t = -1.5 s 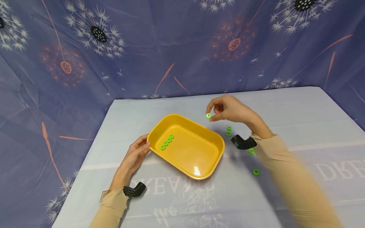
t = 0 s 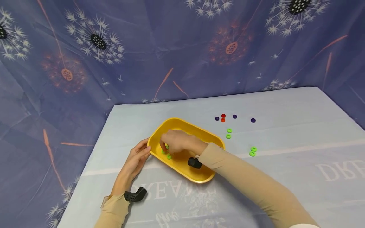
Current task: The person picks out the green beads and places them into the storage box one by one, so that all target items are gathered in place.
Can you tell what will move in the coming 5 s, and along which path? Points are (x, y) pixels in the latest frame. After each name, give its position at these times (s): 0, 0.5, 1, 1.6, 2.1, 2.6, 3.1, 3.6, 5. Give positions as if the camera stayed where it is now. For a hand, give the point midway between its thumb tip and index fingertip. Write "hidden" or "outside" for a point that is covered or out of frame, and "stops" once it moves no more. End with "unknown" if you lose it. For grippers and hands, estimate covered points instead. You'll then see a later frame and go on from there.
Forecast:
green ring bead: (254, 149) (254, 149) (254, 149) (254, 149) (254, 149) (253, 148) (252, 148) (251, 148) (173, 145)
right hand: (167, 154) (189, 138) (234, 129) (254, 145) (256, 151) (255, 151) (255, 151) (254, 150) (173, 147)

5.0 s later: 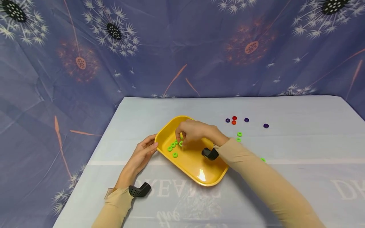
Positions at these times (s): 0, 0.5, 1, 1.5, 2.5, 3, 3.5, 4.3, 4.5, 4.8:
green ring bead: (181, 144) (179, 151) stops
right hand: (182, 146) (178, 154) (178, 154) (182, 146) (252, 152) (261, 159) (268, 163) stops

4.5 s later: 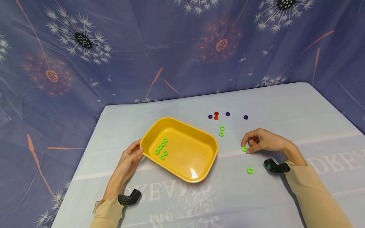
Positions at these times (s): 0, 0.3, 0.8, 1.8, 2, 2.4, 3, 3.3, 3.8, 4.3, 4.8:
green ring bead: (244, 149) (244, 149) (244, 148) (223, 131) (207, 128) (178, 133) (166, 148) stops
right hand: (247, 152) (247, 151) (246, 151) (225, 133) (208, 130) (177, 135) (166, 150) (166, 150) (167, 150) (167, 149) (183, 129)

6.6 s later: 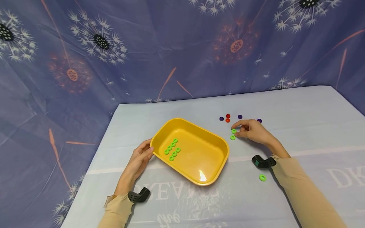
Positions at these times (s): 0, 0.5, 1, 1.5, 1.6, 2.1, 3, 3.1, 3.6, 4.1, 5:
green ring bead: (234, 131) (234, 131) (234, 131) (234, 130) (234, 130) (212, 113) (181, 145) stops
right hand: (235, 133) (236, 132) (236, 133) (236, 132) (235, 131) (212, 114) (181, 147) (181, 147) (180, 144) (216, 125) (264, 158)

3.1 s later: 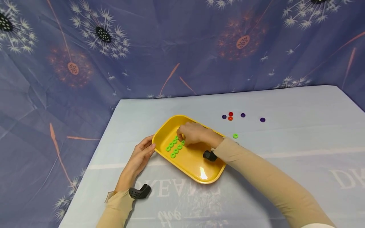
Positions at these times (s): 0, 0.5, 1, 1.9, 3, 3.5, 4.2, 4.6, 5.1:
green ring bead: (265, 177) (265, 177) (265, 177) (265, 177) (265, 176) (265, 170) (233, 137) (207, 131) (182, 146)
right hand: (183, 145) (182, 142) (220, 123) (268, 158) (268, 180) (267, 174) (234, 141) (207, 134) (183, 149)

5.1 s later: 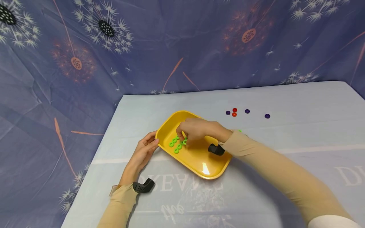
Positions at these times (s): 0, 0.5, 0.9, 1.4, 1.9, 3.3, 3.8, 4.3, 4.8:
green ring bead: (185, 142) (183, 154) stops
green ring bead: (239, 131) (239, 131) (239, 131) (239, 131) (239, 131) (239, 131) (239, 131) (239, 129) (237, 117)
right hand: (186, 145) (183, 156) (184, 157) (185, 146) (218, 126) (240, 132) (240, 134) (240, 132) (237, 119)

